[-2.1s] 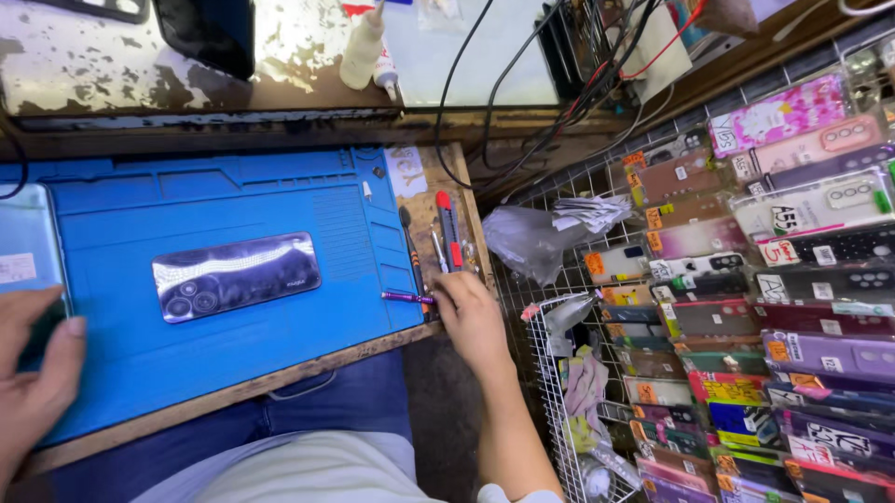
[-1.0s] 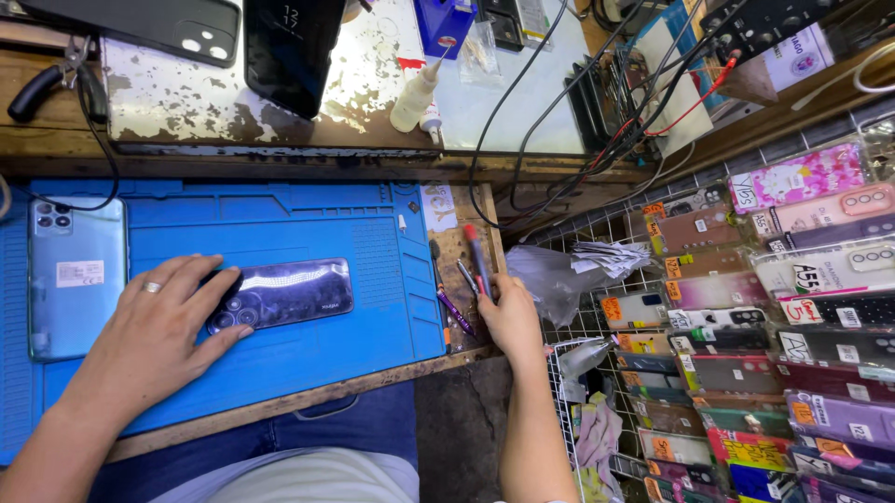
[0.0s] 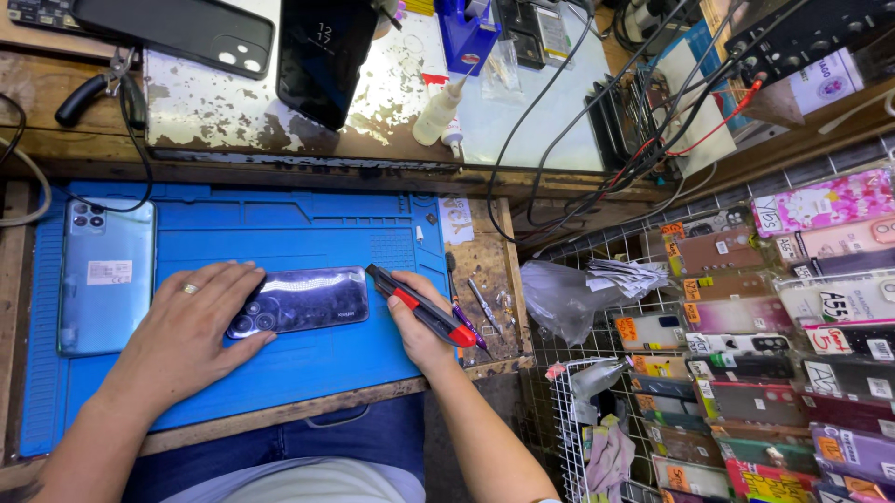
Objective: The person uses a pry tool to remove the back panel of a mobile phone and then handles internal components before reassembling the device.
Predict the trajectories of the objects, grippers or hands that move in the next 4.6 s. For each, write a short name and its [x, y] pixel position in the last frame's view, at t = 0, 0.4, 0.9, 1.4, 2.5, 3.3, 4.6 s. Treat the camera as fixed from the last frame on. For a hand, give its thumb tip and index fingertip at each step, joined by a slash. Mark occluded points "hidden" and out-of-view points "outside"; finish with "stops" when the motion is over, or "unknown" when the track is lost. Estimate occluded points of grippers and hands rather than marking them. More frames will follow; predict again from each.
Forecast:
red and black utility knife: [421, 306] [425, 304] [423, 304] [430, 326] [438, 334] [401, 400] [380, 424]
left hand: [268, 336]/[256, 269] [269, 337]/[251, 268] [270, 333]/[246, 269] [273, 333]/[243, 279] [275, 332]/[246, 279] [296, 348]/[276, 303] [285, 355]/[308, 330]
right hand: [391, 298]/[395, 276] [394, 296]/[397, 273] [393, 297]/[394, 274] [399, 320]/[398, 298] [410, 322]/[405, 300] [357, 373]/[355, 351] [345, 390]/[342, 379]

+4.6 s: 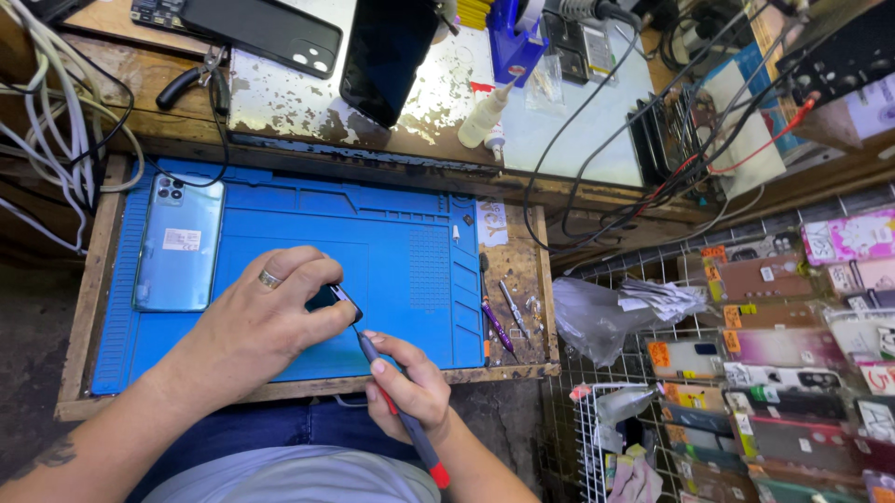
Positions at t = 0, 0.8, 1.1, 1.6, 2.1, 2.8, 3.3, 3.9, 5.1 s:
dark purple phone body: [330, 302] [329, 301] [328, 287] [369, 290] [361, 304] [357, 304] [354, 304] stops
dark phone back panel: [324, 300] [322, 299] [324, 292] [367, 289] [359, 301] [352, 297] [351, 297] [343, 296] [338, 290]
red and black utility knife: [404, 409] [398, 403] [396, 402] [457, 318] [445, 340] [425, 291] [429, 299] [414, 306] [404, 291]
left hand: [323, 333]/[346, 311] [343, 332]/[338, 308] [338, 324]/[316, 296] [378, 321]/[367, 306] [395, 347]/[394, 329] [392, 332]/[383, 321] [397, 341]/[386, 332] [375, 332]/[375, 301] [367, 307]/[357, 294]
right hand: [373, 377]/[372, 363] [368, 370]/[370, 355] [366, 374]/[369, 355] [421, 323]/[420, 288] [413, 337]/[411, 318] [407, 317]/[414, 297] [419, 326]/[420, 299] [402, 329]/[411, 302] [396, 309]/[401, 298]

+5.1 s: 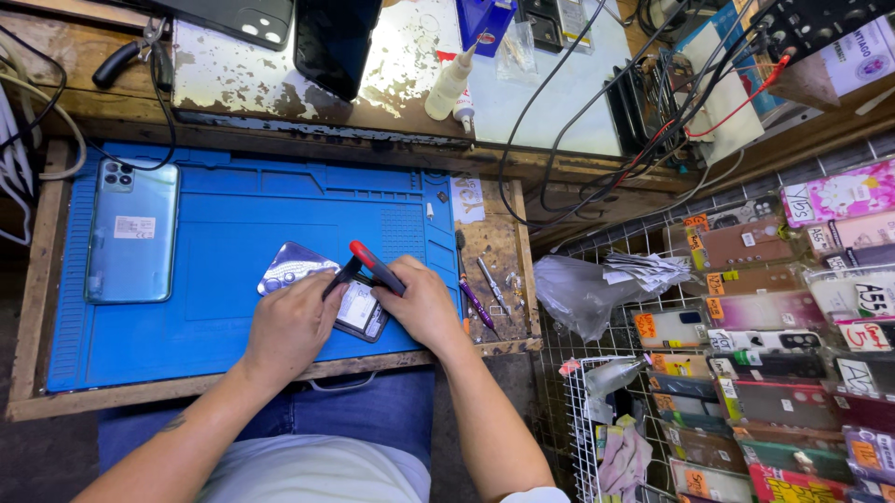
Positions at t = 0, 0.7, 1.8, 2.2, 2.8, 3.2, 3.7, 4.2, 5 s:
dark phone back panel: [313, 275] [314, 274] [289, 258] [248, 236] [218, 225] [205, 224] [192, 225] [184, 235] [172, 241]
red and black utility knife: [383, 274] [394, 244] [388, 278] [387, 275] [385, 276] [384, 276] [385, 275] [384, 276] [360, 314]
left hand: [345, 292]/[334, 279] [344, 288]/[341, 279] [286, 258]/[300, 248] [237, 226]/[254, 221] [193, 204]/[207, 195] [176, 198]/[187, 187] [153, 199]/[168, 193] [153, 224]/[93, 190] [244, 307]/[275, 240]
right hand: [376, 293]/[381, 282] [381, 262]/[390, 262] [373, 297]/[381, 283] [372, 296]/[382, 283] [372, 297]/[383, 284] [371, 297]/[393, 288] [371, 296]/[392, 287] [370, 296]/[391, 287] [339, 337]/[365, 271]

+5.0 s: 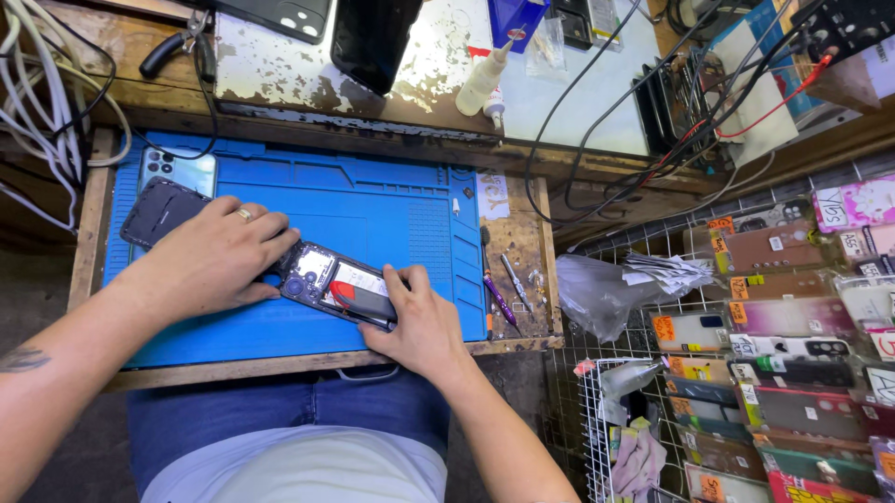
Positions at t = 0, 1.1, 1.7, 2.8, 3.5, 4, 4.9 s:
dark phone back panel: [204, 231] [106, 274] [307, 208] [345, 191] [353, 195] stops
red and black utility knife: [383, 307] [382, 308] [413, 322] [487, 264] [500, 273] stops
left hand: [271, 297]/[302, 232] [211, 299]/[182, 224] [357, 253]/[349, 196] [380, 225]/[386, 190] [379, 232]/[387, 200] [381, 230]/[390, 198] [382, 217]/[381, 203]
right hand: [361, 329]/[388, 265] [363, 327]/[392, 265] [409, 332]/[411, 284] [482, 275]/[500, 248] [418, 178]/[420, 176] [460, 187]/[462, 189] [416, 187]/[422, 189]

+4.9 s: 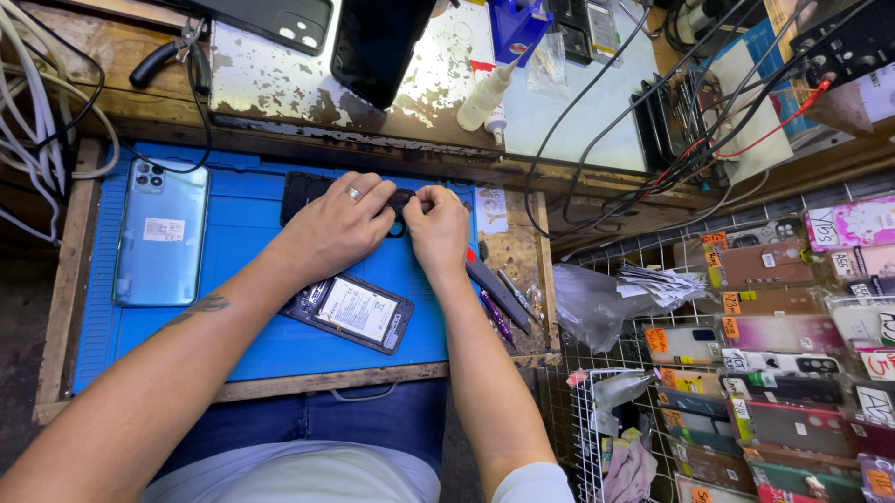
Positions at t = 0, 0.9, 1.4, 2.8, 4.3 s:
dark phone back panel: [350, 207] [354, 208] [354, 210] [342, 230] [283, 186]
left hand: [379, 228]/[379, 215] [379, 237]/[390, 206] [379, 243]/[393, 211] [362, 271]/[380, 241] [310, 207]/[314, 194]
right hand: [414, 197]/[419, 199] [416, 204]/[429, 202] [429, 202]/[435, 204] [418, 234]/[415, 226] [391, 223]/[386, 226]

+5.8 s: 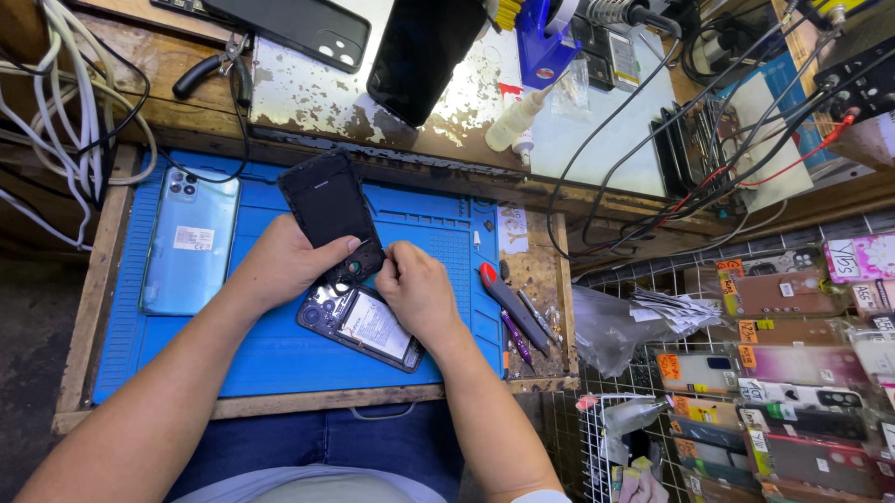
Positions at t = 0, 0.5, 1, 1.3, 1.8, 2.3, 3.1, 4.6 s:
dark phone back panel: [333, 218] [319, 214] [331, 216] [342, 228] [354, 249] [354, 252] [342, 240] [358, 262]
left hand: [354, 244]/[357, 237] [341, 238]/[344, 226] [351, 245]/[355, 231] [360, 256]/[365, 243] [367, 264]/[364, 269] [363, 243]/[359, 256] [354, 233]/[359, 241] [370, 257]/[372, 268]
right hand: [386, 260]/[390, 257] [445, 239]/[448, 240] [573, 248]/[573, 255] [565, 259]/[571, 252] [383, 222]/[386, 213] [394, 250]/[398, 252] [399, 302]/[405, 302] [391, 256]/[397, 253]

